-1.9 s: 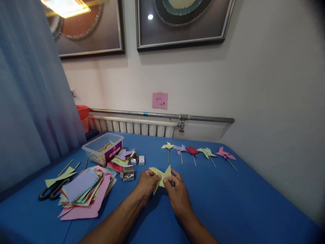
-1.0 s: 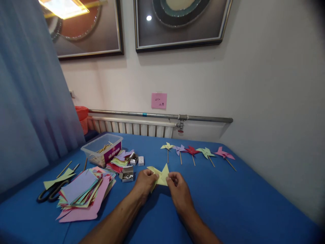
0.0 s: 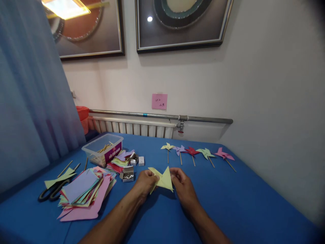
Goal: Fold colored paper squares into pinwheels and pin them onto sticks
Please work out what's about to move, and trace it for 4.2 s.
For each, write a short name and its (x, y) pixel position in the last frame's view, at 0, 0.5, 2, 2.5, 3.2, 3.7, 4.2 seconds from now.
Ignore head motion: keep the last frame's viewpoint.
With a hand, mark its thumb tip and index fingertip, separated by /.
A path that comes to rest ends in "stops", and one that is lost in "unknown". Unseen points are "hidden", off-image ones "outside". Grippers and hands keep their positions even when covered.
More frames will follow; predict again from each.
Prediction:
left hand: (161, 176)/(157, 178) (160, 176)/(157, 178) (163, 180)/(161, 182) (162, 178)/(158, 180) (161, 180)/(157, 181) (166, 183)/(162, 185) (167, 182)/(161, 184)
right hand: (170, 174)/(167, 170) (169, 177)/(167, 179) (170, 181)/(167, 174) (168, 184)/(167, 175) (167, 181)/(168, 182) (163, 179)/(166, 169) (165, 178)/(166, 173)

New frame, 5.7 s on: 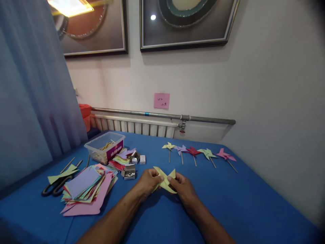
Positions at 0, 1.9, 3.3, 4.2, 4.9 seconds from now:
left hand: (167, 177)/(161, 178) (169, 180)/(163, 180) (129, 170)/(130, 173) (133, 168)/(134, 169) (130, 168)/(132, 170)

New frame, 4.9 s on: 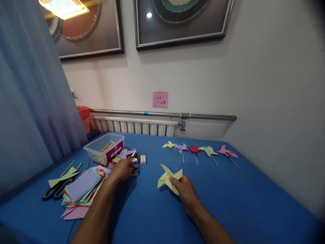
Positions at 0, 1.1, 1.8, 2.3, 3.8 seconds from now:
left hand: (130, 169)/(133, 171) (165, 176)/(166, 176) (169, 177)/(169, 177) (166, 176)/(166, 178) (168, 177)/(164, 173)

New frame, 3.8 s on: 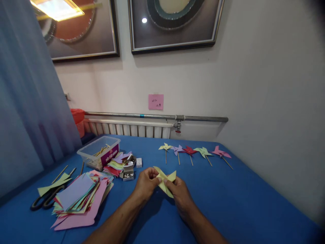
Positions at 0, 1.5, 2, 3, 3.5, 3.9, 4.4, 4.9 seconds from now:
yellow paper pinwheel: (165, 181) (165, 181) (165, 181) (168, 179) (168, 181) (192, 181) (191, 189) (171, 188)
left hand: (163, 179)/(160, 176) (164, 180)/(159, 176) (165, 181)/(160, 177) (169, 180)/(166, 175) (168, 185)/(164, 176) (189, 183)/(187, 174) (187, 191)/(186, 183) (170, 190)/(169, 184)
right hand: (162, 177)/(162, 177) (162, 177)/(162, 177) (161, 178)/(162, 179) (164, 177)/(168, 175) (163, 182)/(168, 178) (185, 184)/(188, 179) (185, 189)/(188, 187) (167, 191)/(168, 186)

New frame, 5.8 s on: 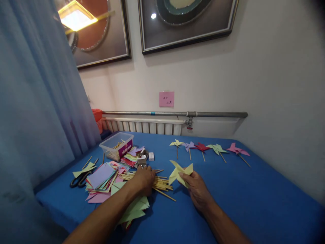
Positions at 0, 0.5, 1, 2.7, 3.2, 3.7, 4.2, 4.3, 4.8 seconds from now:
bundle of wooden sticks: (154, 182) (153, 179) (151, 178) hidden (118, 140) stops
left hand: (147, 190)/(153, 176) (150, 181)/(152, 175) (150, 184)/(151, 177) unknown

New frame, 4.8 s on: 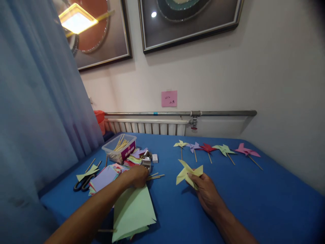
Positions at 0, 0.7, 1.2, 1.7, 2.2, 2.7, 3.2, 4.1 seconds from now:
few loose wooden sticks: (153, 177) (126, 130) hidden hidden hidden hidden hidden hidden
paper stack with green top sheet: (134, 212) (134, 212) (134, 212) (134, 208) (133, 206) (133, 206) (131, 205) (129, 203)
left hand: (141, 183)/(143, 182) (124, 136)/(125, 137) (135, 154)/(133, 155) (121, 235)/(135, 209) (124, 214)/(131, 208) (131, 224)/(135, 210) (130, 225)/(138, 219) (129, 225)/(138, 214)

